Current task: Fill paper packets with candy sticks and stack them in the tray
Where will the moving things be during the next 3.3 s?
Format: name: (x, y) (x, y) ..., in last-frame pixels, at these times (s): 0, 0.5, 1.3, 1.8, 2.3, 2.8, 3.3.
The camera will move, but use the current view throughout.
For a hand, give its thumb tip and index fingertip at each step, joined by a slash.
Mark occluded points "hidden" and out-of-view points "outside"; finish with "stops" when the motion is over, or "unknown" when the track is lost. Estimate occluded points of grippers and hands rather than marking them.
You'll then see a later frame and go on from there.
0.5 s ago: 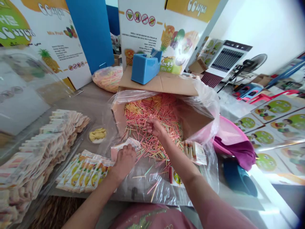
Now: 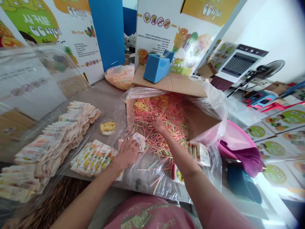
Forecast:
small bunch of candy sticks: hidden hidden (148, 116) (148, 119) (147, 121) (145, 127) (142, 132)
left hand: (136, 151)/(137, 148) (135, 144)/(136, 148) (133, 142)/(133, 148) (133, 143)/(133, 147) (128, 142)/(130, 147) (138, 137)/(139, 138) (142, 136)/(142, 136)

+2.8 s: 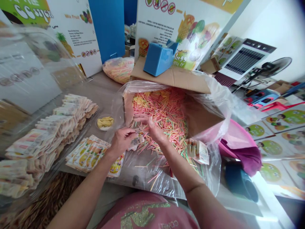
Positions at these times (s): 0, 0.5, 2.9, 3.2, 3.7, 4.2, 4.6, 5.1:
bundle of printed paper packets: (92, 156) (92, 156) (88, 161) (76, 175) (86, 156) (79, 160) (46, 113) (66, 109)
small bunch of candy sticks: (143, 123) (141, 129) hidden hidden hidden hidden hidden hidden
left hand: (137, 134)/(138, 135) (141, 132)/(141, 133) (91, 165)/(81, 155) (83, 179)/(67, 168) (91, 166)/(81, 151) (87, 162)/(82, 152) (42, 115)/(38, 103) (78, 117)/(72, 107)
right hand: (149, 116)/(134, 123) (146, 128)/(140, 117) (97, 164)/(103, 148) (88, 177)/(91, 161) (93, 166)/(92, 140) (86, 166)/(81, 154) (67, 105)/(49, 96) (77, 101)/(68, 95)

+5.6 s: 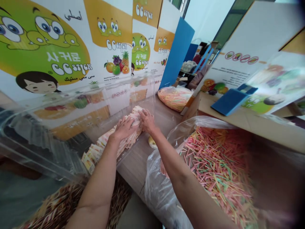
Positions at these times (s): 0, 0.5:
bundle of printed paper packets: (134, 119) (141, 121)
left hand: (136, 125)/(135, 121) (157, 158)/(153, 162)
right hand: (141, 119)/(138, 112) (177, 163)/(172, 162)

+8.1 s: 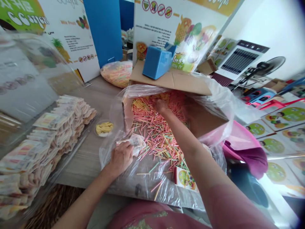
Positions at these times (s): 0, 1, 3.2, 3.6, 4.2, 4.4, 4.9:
printed paper packet: (135, 142) (135, 144) (87, 170) stops
small bunch of candy sticks: (156, 102) (157, 122) hidden hidden hidden hidden hidden
small bunch of candy sticks: hidden hidden (156, 101) (157, 107) (160, 120) (148, 127) (143, 140)
left hand: (129, 149)/(132, 153) (131, 149)/(132, 153) (131, 153)/(135, 153) (133, 145)/(135, 147) (134, 144)/(132, 147) (137, 145)/(135, 145) (140, 147)/(137, 146)
right hand: (155, 103)/(153, 104) (155, 118)/(153, 118) (152, 100)/(151, 99) unknown

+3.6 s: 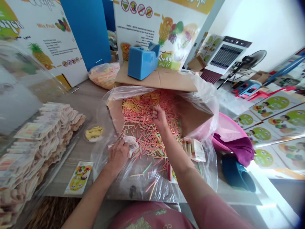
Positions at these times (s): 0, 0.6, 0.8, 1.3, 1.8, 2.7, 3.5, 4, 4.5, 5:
printed paper packet: (130, 143) (126, 146) (126, 146) (125, 146) (118, 146) (77, 181) stops
small bunch of candy sticks: (147, 107) (148, 120) (136, 129) (131, 142) hidden hidden hidden hidden hidden hidden
small bunch of candy sticks: hidden hidden hidden hidden hidden hidden (139, 120) (141, 121) (133, 128) (139, 137)
left hand: (125, 148)/(127, 149) (125, 146)/(123, 150) (127, 147)/(125, 148) (130, 149)/(128, 148) (131, 150)/(130, 146) (127, 155)/(129, 153) (125, 157)/(127, 154) (121, 155)/(125, 153) (121, 154)/(124, 156) (129, 150)/(123, 151)

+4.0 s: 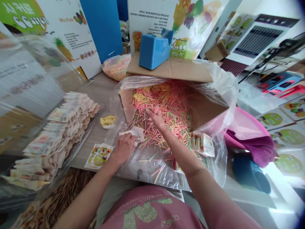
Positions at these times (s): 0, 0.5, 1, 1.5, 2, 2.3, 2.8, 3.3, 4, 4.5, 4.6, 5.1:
printed paper packet: (135, 134) (135, 135) (137, 134) (135, 131) (105, 153) (102, 157) stops
small bunch of candy sticks: (150, 111) (142, 118) (148, 125) (139, 128) hidden hidden hidden hidden hidden hidden hidden hidden
left hand: (131, 141)/(134, 140) (131, 141)/(133, 143) (138, 137)/(133, 137) (142, 139)/(140, 135) (103, 152)/(104, 148) (136, 143)/(135, 141) (131, 141)/(131, 142) (131, 141)/(132, 142) (130, 143)/(133, 143) stops
right hand: (145, 109)/(142, 113) (137, 116)/(137, 122) (153, 110)/(134, 119) (135, 130)/(127, 124) (157, 115)/(155, 116) (156, 134)/(147, 126) (149, 140)/(142, 134) (145, 139)/(144, 137) (151, 124)/(150, 126) (143, 137)/(143, 133) (146, 136)/(144, 129) (142, 140)/(146, 136)

